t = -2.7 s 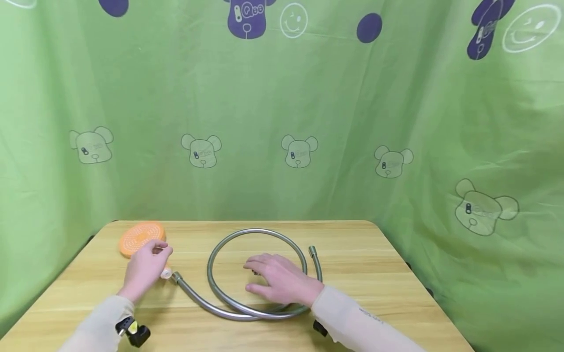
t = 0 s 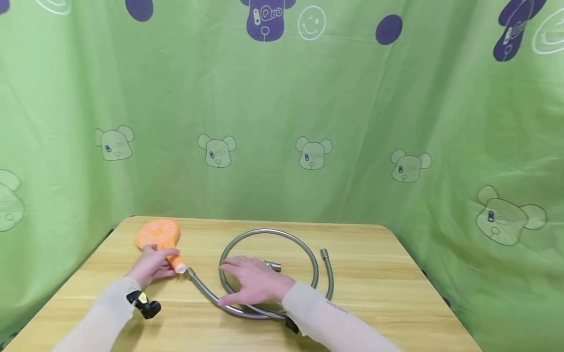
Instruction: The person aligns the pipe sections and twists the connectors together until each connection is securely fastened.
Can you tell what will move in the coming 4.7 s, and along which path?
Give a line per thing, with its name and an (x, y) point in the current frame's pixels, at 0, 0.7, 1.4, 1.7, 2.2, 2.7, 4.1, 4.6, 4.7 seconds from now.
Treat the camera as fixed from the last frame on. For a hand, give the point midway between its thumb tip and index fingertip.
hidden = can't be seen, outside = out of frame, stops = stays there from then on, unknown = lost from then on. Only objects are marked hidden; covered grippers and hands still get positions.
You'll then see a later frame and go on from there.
left hand: (180, 248) (181, 247) (185, 247) (186, 245) (193, 246) stops
right hand: (232, 281) (217, 283) (211, 283) (210, 282) (211, 284) (212, 287) (217, 292) stops

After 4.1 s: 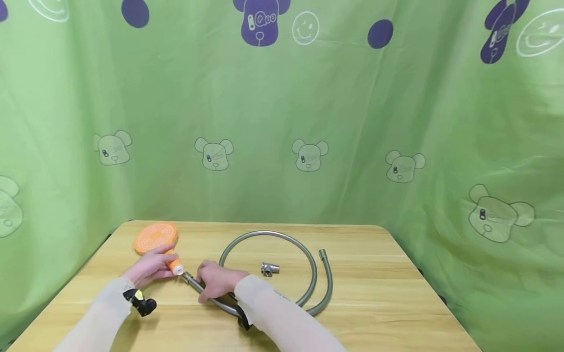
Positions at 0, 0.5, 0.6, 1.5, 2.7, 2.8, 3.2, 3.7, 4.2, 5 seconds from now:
orange shower head: (158, 241) (157, 240) (156, 240) (148, 239) (146, 230) (146, 230) (145, 228) (145, 225) stops
left hand: (191, 249) (191, 248) (190, 248) (184, 246) (183, 241) (183, 241) (183, 239) (184, 236) stops
right hand: (215, 293) (216, 293) (216, 292) (215, 286) (211, 278) (211, 274) (211, 267) (209, 260) stops

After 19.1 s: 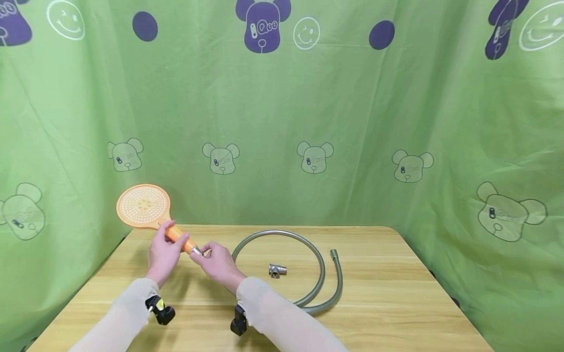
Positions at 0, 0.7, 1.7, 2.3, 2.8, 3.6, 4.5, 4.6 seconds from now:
right hand: (211, 254) (211, 255) (211, 256) (212, 256) (211, 256) (213, 258) (228, 255) (229, 255)

